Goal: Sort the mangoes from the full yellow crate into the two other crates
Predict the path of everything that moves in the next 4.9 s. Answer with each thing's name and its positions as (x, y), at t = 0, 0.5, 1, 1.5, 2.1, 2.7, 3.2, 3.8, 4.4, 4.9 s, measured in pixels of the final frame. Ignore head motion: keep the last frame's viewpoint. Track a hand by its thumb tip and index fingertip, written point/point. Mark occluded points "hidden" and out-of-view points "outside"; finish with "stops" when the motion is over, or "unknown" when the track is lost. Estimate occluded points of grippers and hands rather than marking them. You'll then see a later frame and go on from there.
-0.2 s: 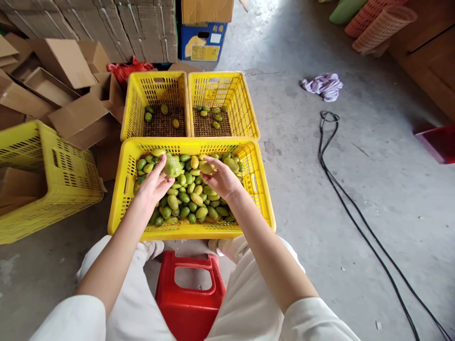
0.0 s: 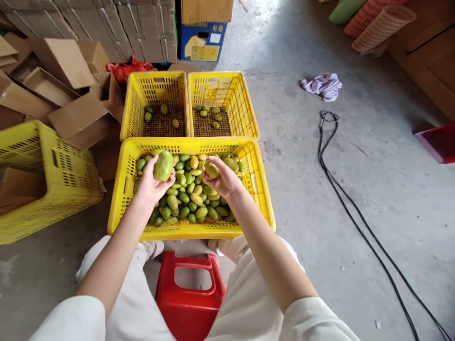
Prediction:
large green mango: (164, 166) (165, 170) (169, 172) (168, 174) (169, 176) (177, 172) (171, 173) stops
small yellowish-green mango: (212, 170) (212, 168) (210, 166) (206, 168) (204, 164) (206, 162) (208, 167) (208, 168) (205, 165) (209, 168)
left hand: (159, 154)/(169, 156) (159, 160)/(173, 157) (167, 154)/(174, 163) (159, 160)/(176, 161) (180, 165)/(176, 165) (177, 163)/(177, 163) (178, 162)/(177, 164) (169, 158)/(178, 164) stops
right hand: (203, 155)/(209, 159) (211, 149)/(208, 157) (199, 158)/(206, 158) (203, 152)/(204, 159) (199, 148)/(198, 160) (205, 144)/(205, 151) (200, 151)/(207, 159) (199, 150)/(203, 160) (204, 146)/(204, 158) (198, 151)/(208, 159)

